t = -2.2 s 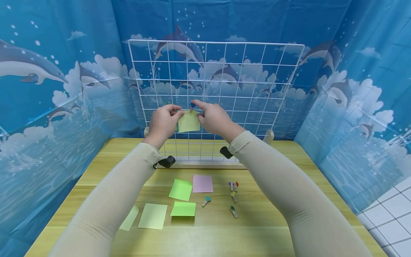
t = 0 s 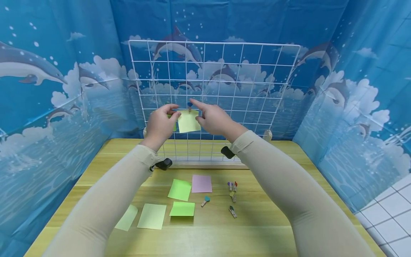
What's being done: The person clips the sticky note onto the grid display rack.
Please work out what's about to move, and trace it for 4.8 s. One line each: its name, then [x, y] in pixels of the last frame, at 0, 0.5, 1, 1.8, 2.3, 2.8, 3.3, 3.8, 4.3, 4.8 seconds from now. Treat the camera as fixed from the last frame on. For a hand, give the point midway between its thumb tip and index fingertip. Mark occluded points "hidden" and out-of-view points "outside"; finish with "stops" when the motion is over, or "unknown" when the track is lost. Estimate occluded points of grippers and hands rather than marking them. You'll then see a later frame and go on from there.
left hand: [187, 110] [182, 111] [183, 123] [196, 152] [196, 158] [196, 163] [194, 167] [191, 171] [188, 176] [187, 180]
right hand: [198, 108] [204, 117] [215, 135] [225, 153] [229, 161] [232, 167] [235, 171] [236, 175] [239, 179] [239, 182]

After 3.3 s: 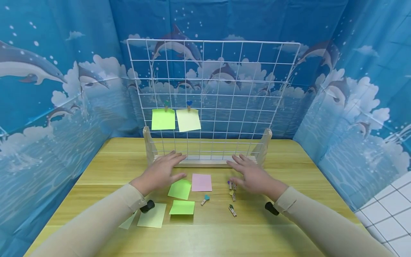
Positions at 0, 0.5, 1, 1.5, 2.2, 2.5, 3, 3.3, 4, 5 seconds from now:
left hand: [193, 165] [191, 170] [187, 174] [187, 179] [185, 185] stops
right hand: [234, 170] [236, 174] [239, 178] [239, 181] [239, 182] [239, 183] [239, 184] [240, 184] stops

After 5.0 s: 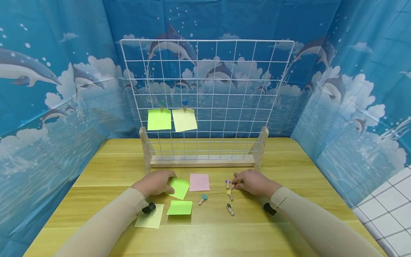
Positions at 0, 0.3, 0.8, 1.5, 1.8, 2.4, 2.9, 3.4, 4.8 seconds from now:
bright green sticky note: [179, 188] [179, 189] [177, 189] [179, 180] [183, 175] [188, 166] [193, 158] [197, 148] [207, 122]
red heart clothespin: [233, 187] [233, 186] [235, 182] [236, 173] [236, 169] [237, 165] [238, 162] stops
left hand: [182, 186] [182, 186] [182, 186] [184, 173] [186, 168] [190, 158] [194, 151] [198, 141] [205, 110]
right hand: [239, 186] [241, 186] [243, 181] [243, 173] [244, 168] [244, 164] [246, 161] stops

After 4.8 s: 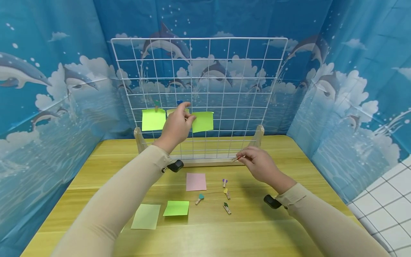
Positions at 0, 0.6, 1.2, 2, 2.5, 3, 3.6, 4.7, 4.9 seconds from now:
red heart clothespin: [236, 158] [234, 150] [218, 119] [205, 108] stops
right hand: [244, 158] [241, 150] [226, 119] [212, 106] [211, 105] [210, 106] [210, 107] [208, 104] [208, 103]

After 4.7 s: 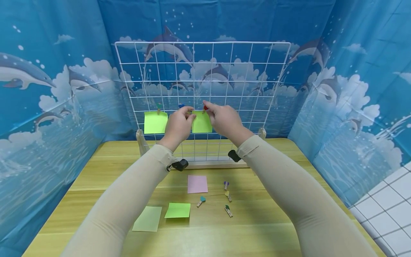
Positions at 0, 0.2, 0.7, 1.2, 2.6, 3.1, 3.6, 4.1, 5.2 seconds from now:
left hand: [201, 111] [201, 111] [202, 111] [202, 111] [199, 119] [198, 128] [198, 136] [200, 144] [201, 161]
right hand: [211, 106] [211, 106] [209, 108] [208, 106] [215, 109] [219, 117] [223, 126] [224, 136] [226, 158]

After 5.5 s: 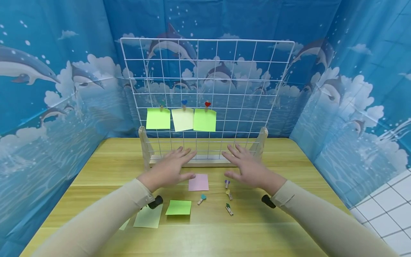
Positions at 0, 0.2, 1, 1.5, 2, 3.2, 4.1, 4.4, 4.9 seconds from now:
right hand: [230, 162] [230, 167] [230, 177] [231, 182] [232, 185] [234, 183] [236, 183] stops

